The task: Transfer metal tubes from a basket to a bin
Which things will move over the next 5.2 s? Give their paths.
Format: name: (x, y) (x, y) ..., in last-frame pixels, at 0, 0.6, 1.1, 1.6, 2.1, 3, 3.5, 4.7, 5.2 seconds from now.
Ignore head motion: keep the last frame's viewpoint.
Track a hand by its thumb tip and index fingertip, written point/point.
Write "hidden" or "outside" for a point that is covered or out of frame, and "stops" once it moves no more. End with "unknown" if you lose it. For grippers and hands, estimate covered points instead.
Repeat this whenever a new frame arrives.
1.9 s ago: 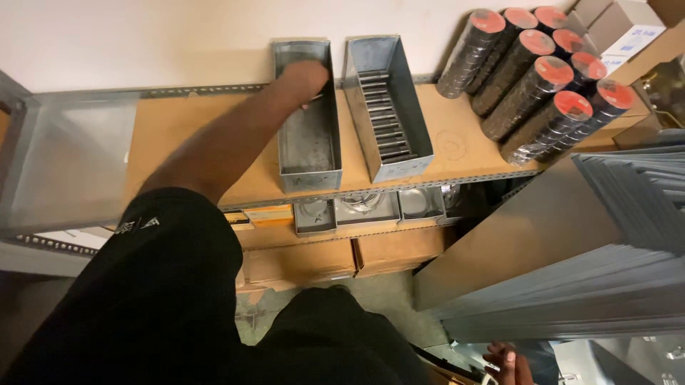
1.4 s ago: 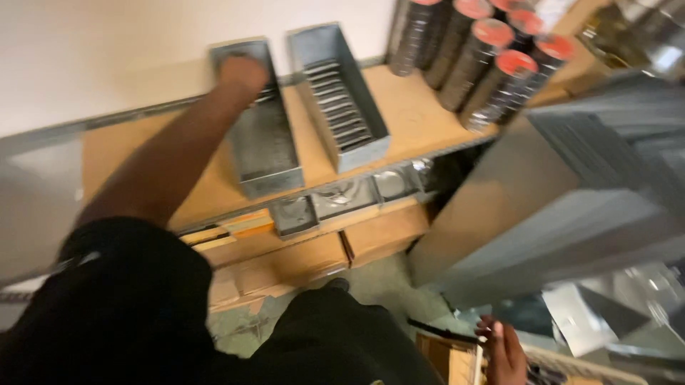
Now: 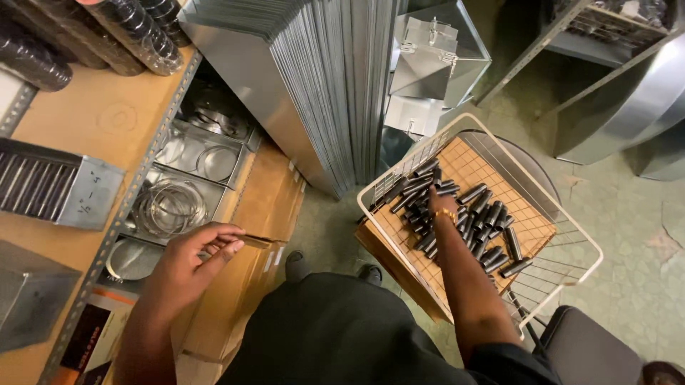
dark metal tube: hidden hidden (384, 168) (262, 220) (156, 228) hidden hidden hidden hidden
left hand: (236, 247)/(245, 234) (240, 266)/(247, 254) (243, 208)/(255, 206) (235, 191)/(273, 179) (144, 191)/(162, 196) outside outside (263, 249)/(259, 233) (261, 272)/(256, 259)
right hand: (431, 184)/(438, 201) (431, 177)/(441, 189) (384, 178)/(379, 191) (273, 226)/(284, 237) (297, 227)/(294, 228) (363, 195)/(359, 202) (371, 200)/(366, 205) (412, 209)/(446, 204) (409, 200)/(447, 193)

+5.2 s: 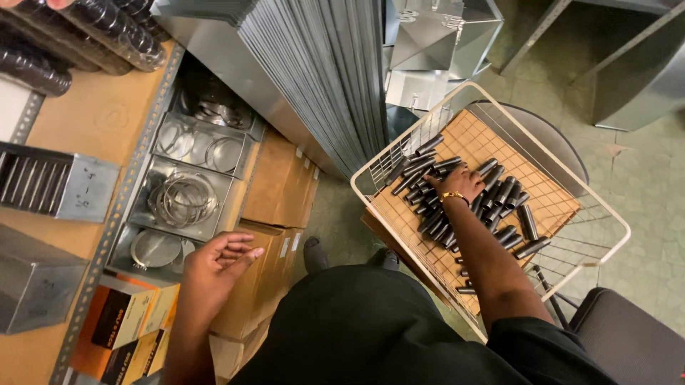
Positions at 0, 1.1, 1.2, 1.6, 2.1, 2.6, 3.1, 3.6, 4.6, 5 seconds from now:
dark metal tube: hidden (384, 179) (346, 193) (232, 226) outside outside (4, 238) hidden hidden hidden
left hand: (259, 252)/(255, 240) (265, 240)/(260, 226) (272, 235)/(273, 220) (247, 229)/(246, 233) outside outside outside outside (424, 231)/(425, 227) (431, 238)/(436, 221)
right hand: (422, 177)/(464, 167) (366, 202)/(413, 151) (333, 231)/(373, 156) (239, 272)/(218, 204) (266, 188)/(249, 167) (344, 143)/(321, 124) (328, 146)/(324, 110) (333, 193)/(332, 169) (477, 276)/(494, 267) (471, 285)/(487, 280)

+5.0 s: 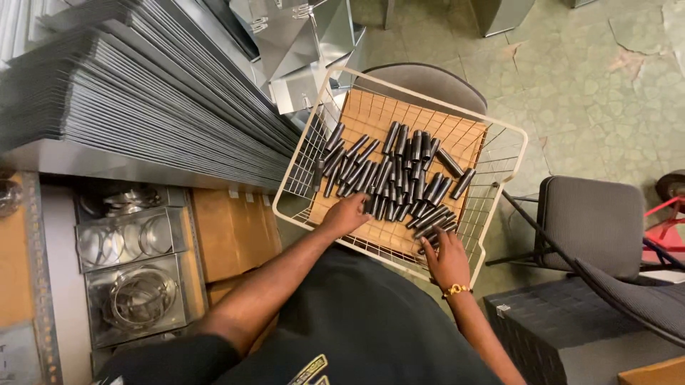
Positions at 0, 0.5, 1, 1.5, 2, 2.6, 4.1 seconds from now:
dark metal tube: hidden hidden hidden (359, 195) (304, 231) (191, 372) hidden
left hand: (369, 218)/(368, 200) (374, 209)/(374, 186) (374, 206)/(372, 194) (365, 206)/(363, 182) (295, 215)/(297, 214) (177, 362)/(185, 347) outside
right hand: (420, 241)/(432, 229) (426, 242)/(437, 239) (425, 244)/(437, 242) (423, 245)/(439, 242) (412, 253)/(426, 241) (321, 292)/(318, 259) (279, 322)/(283, 290)

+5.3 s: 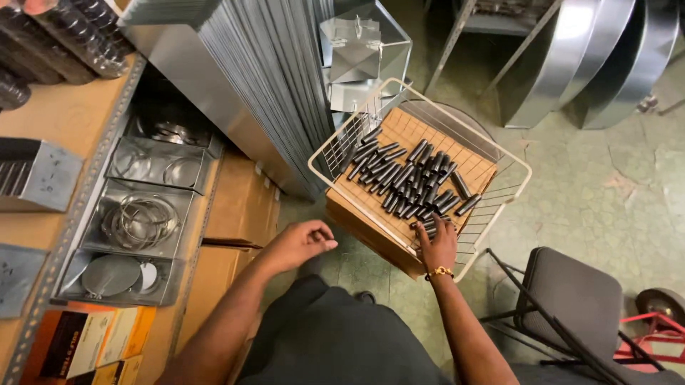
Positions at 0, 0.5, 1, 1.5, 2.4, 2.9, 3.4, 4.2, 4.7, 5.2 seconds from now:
dark metal tube: hidden hidden hidden hidden (348, 179) (137, 229) outside outside outside hidden
left hand: (332, 245)/(332, 238) (354, 181)/(350, 174) (359, 169)/(358, 146) (351, 172)/(351, 175) (339, 181)/(338, 165) (141, 235)/(132, 229) outside outside outside outside
right hand: (415, 223)/(432, 214) (419, 225)/(434, 222) (426, 226)/(441, 225) (422, 219)/(437, 218) (368, 190)/(360, 186) (337, 186)/(318, 193) (241, 142)/(230, 139) (177, 120)/(178, 121) (197, 124)/(197, 124) (235, 129)/(234, 127)

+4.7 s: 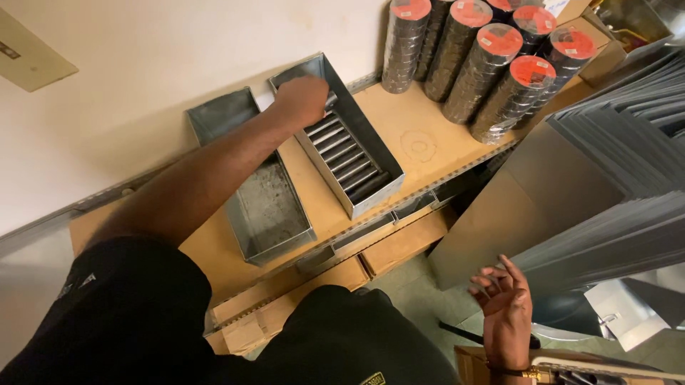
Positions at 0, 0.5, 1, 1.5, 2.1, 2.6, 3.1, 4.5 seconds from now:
dark metal tube: hidden hidden hidden hidden hidden hidden outside (256, 149)
left hand: (322, 114)/(314, 109) (322, 125)/(311, 115) (400, 194)/(389, 178) (480, 366)/(473, 355) outside/(467, 378) (461, 323)/(455, 308) (509, 341)/(498, 318) (236, 152)/(240, 157)
right hand: (524, 296)/(502, 259) (543, 321)/(526, 288) outside/(565, 384) outside outside outside outside (458, 312)/(496, 259)

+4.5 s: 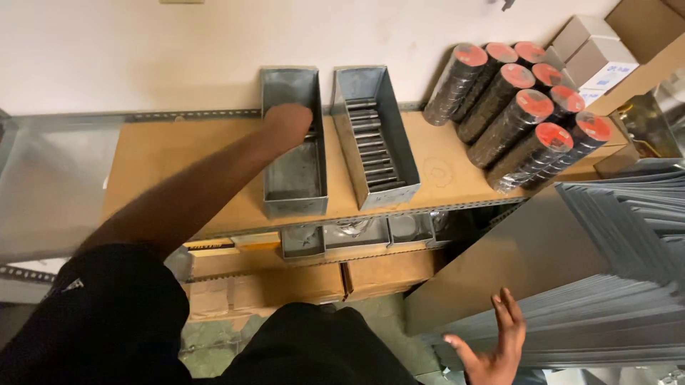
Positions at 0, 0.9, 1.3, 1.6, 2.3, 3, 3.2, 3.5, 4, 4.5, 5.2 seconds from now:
dark metal tube: (309, 135) hidden hidden hidden hidden hidden hidden hidden hidden (288, 151) hidden
dark metal tube: hidden hidden hidden hidden hidden hidden outside outside outside (386, 147) (370, 129)
left hand: (291, 131)/(294, 136) (459, 344)/(463, 334) outside outside outside outside outside outside outside (389, 158)/(388, 109) (362, 125)/(368, 126)
right hand: (444, 337)/(495, 299) outside outside outside outside outside outside outside outside outside/(490, 376) (463, 367)/(482, 344)

